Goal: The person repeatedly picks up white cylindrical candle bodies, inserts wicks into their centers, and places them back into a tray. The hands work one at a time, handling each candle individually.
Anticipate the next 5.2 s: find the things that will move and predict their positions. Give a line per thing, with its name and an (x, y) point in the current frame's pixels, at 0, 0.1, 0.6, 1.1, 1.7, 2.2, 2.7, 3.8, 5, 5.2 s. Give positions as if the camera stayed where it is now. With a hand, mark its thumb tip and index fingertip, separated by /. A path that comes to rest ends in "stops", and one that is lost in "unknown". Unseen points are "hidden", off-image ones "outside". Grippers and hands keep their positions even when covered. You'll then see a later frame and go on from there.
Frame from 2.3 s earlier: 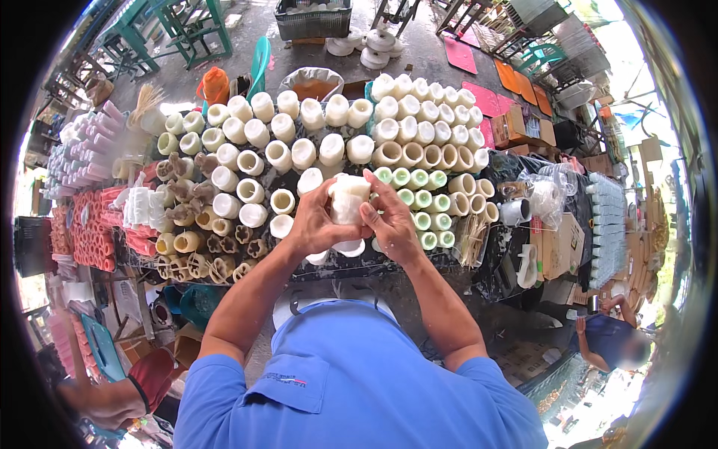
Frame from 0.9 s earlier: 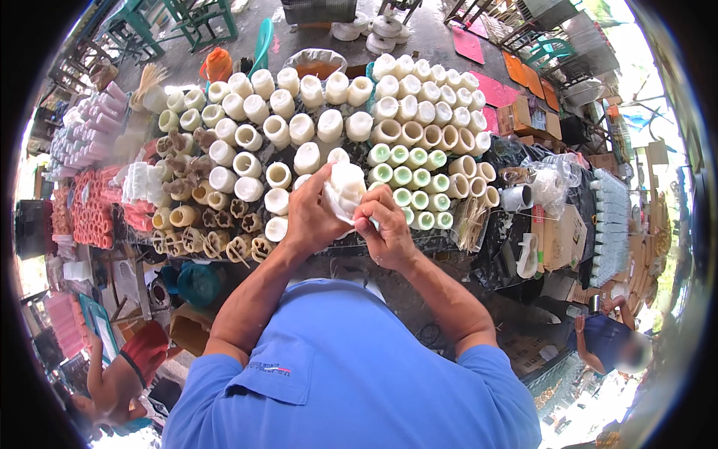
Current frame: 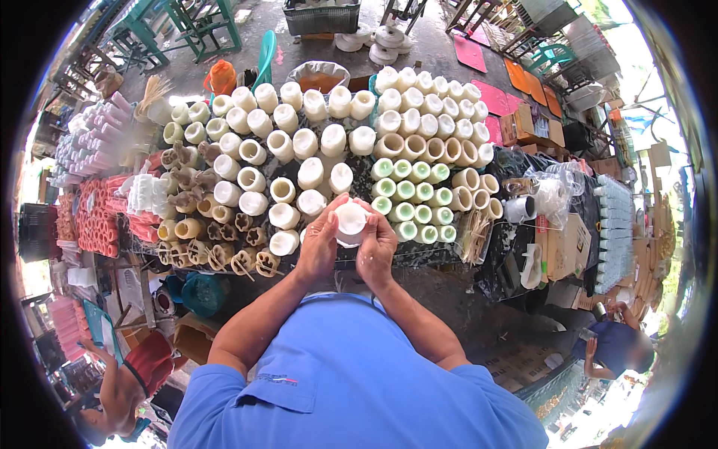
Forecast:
white flexible candle mold: (350, 221) (350, 219) (337, 201) (347, 196) (343, 215) (336, 212) (349, 204) (325, 220) (266, 160) (234, 159)
white sculpted candle: hidden hidden hidden hidden hidden hidden hidden hidden (339, 249) (359, 226)
left hand: (333, 212)/(347, 196) (329, 208)/(347, 198) (311, 182)/(325, 185) (316, 168)/(330, 168) (327, 174)/(333, 189) (316, 193)/(333, 183) (324, 182)/(335, 187) (310, 175)/(331, 179) (259, 140)/(262, 142) (206, 135)/(213, 147)
right hand: (371, 215)/(356, 206) (370, 208)/(355, 203) (356, 192)/(355, 185) (375, 173)/(360, 167) (359, 202)/(345, 187) (361, 201)/(355, 188) (373, 192)/(359, 194) (368, 187)/(350, 188) (340, 272)/(328, 243) (347, 240)/(354, 214)

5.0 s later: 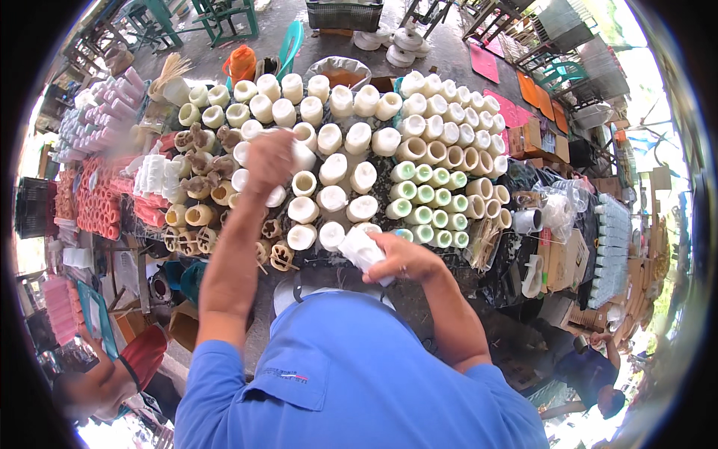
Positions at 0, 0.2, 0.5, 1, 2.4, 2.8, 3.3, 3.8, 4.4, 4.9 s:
white flexible candle mold: (296, 156) (260, 151) (283, 215) (293, 226) (321, 209) (351, 228) (338, 176) (307, 159) (306, 161) (290, 152)
white sculpted candle: (366, 251) (382, 230) (367, 182) (365, 181) (364, 187) stops
left hand: (292, 134)/(293, 136) (233, 122)/(238, 136) (257, 183)/(271, 192) (269, 190)/(282, 201) (326, 212)/(308, 211) (345, 261)/(344, 249) (291, 197)/(292, 185) (302, 201)/(302, 196) (295, 206)/(301, 190) (315, 167)/(306, 158)
right hand: (366, 275)/(352, 245) (370, 243)/(376, 218) (355, 194)/(384, 174) (352, 200)/(384, 175) (327, 259)/(334, 226) (351, 249)/(365, 204) (346, 189)/(352, 161) (311, 162)/(317, 146) (324, 146)/(334, 149) (389, 251)/(392, 240)

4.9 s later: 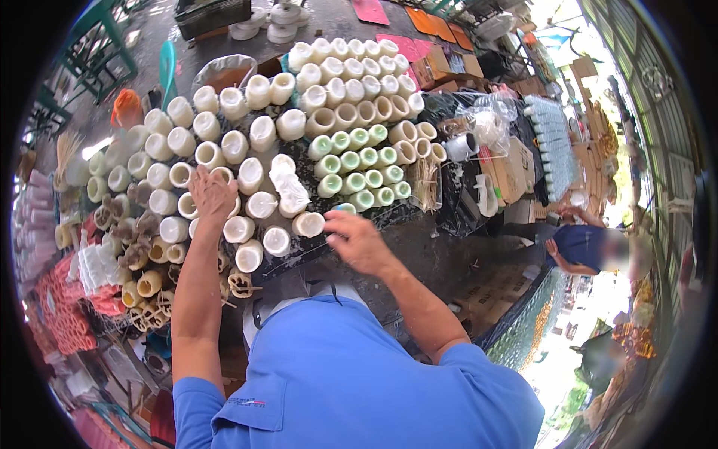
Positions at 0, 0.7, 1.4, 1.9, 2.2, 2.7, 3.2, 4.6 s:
white flexible candle mold: (202, 178) (145, 213) (263, 249) (317, 231) (301, 240) (276, 239) (281, 235) (267, 216)
thin candle wick: hidden hidden (459, 162) (351, 164) (339, 185) (363, 218) (367, 212) (306, 187)
left hand: (232, 182)/(220, 177) (142, 232)/(147, 202) (262, 275)/(262, 207) (337, 259)/(329, 217) (317, 263)/(310, 220) (296, 249)/(279, 219) (298, 241)/(283, 215) (281, 222)/(264, 195)
right hand: (336, 234)/(335, 222) (411, 182)/(417, 181) (426, 160)/(425, 163) (357, 158)/(351, 160) (309, 213)/(302, 211) (311, 233)/(304, 227) (304, 234)/(303, 226) (279, 212)/(276, 205)

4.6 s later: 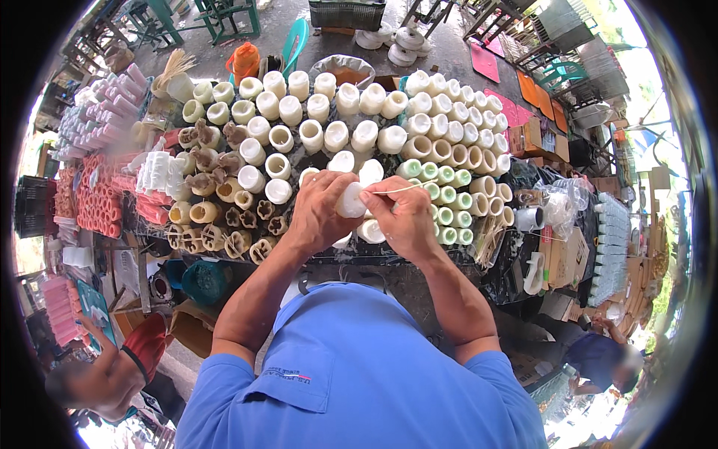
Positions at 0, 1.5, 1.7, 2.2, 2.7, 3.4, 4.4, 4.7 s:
white flexible candle mold: (351, 200) (320, 196) (328, 193) (334, 194) (318, 158) (311, 159) stops
left hand: (359, 212)/(356, 181) (297, 176)/(317, 174) (296, 169)/(308, 168) (310, 174)/(308, 173) (306, 185)/(304, 181) (319, 203)/(309, 190) (271, 133)/(276, 118) (359, 221)/(351, 208)
right hand: (364, 199)/(364, 194) (316, 207)/(317, 191) (329, 206)/(330, 185) (367, 208)/(367, 204) (329, 174)/(331, 145) (322, 151)/(332, 127) (376, 187)/(383, 171) (366, 200)/(391, 169)

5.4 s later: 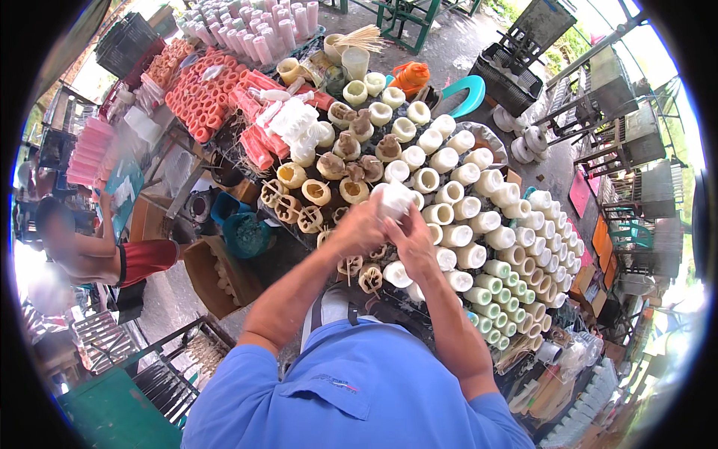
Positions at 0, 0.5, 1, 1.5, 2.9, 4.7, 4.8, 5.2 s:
white sculpted candle: (394, 202) (312, 141) (321, 145) (323, 150) stops
white flexible candle mold: (466, 174) (466, 174) (466, 174) (466, 174) (469, 177) (477, 262) (477, 259) (465, 259)
left hand: (389, 228)/(380, 191) (311, 166)/(300, 137) (318, 168)/(310, 143) (315, 173)/(305, 151) (376, 260)/(376, 246) (472, 252)/(464, 253) (470, 250)/(461, 252) (460, 246)/(451, 248)
right hand: (386, 221)/(402, 202) (361, 246)/(365, 236) (367, 264)/(372, 256) (380, 269)/(386, 257) (467, 173)/(483, 167) (493, 257)/(484, 267) (492, 256)/(484, 266) (477, 256)/(467, 262)

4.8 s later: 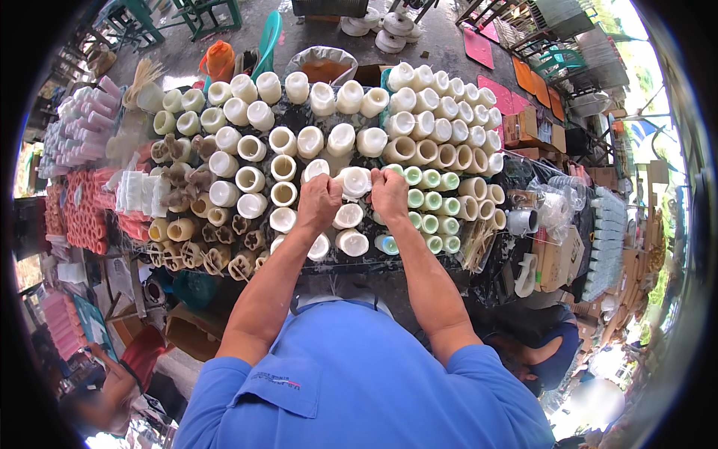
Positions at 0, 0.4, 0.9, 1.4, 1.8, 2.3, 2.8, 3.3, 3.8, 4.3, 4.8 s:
white flexible candle mold: (355, 182) (352, 188) (369, 189) (364, 218) (355, 220) (356, 213) (356, 208) (351, 216) (339, 194) (354, 205) (361, 206)
left hand: (335, 181)/(329, 188) (331, 181)/(326, 187) (349, 192)/(358, 159) (358, 262)/(348, 177) (354, 259)/(334, 194) (354, 257)/(337, 182) (345, 251)/(333, 208) (357, 244)/(348, 184) (341, 219)/(335, 167) (358, 242)/(355, 202) (358, 238)/(341, 206)
right hand: (371, 168)/(370, 184) (364, 175)/(358, 188) (390, 172)/(378, 187) (356, 269)/(389, 181) (350, 264)/(378, 203) (354, 256)/(378, 180) (335, 254)/(376, 217) (353, 223)/(377, 193) (375, 192)/(385, 177) (343, 223)/(367, 186) (346, 237)/(376, 203)

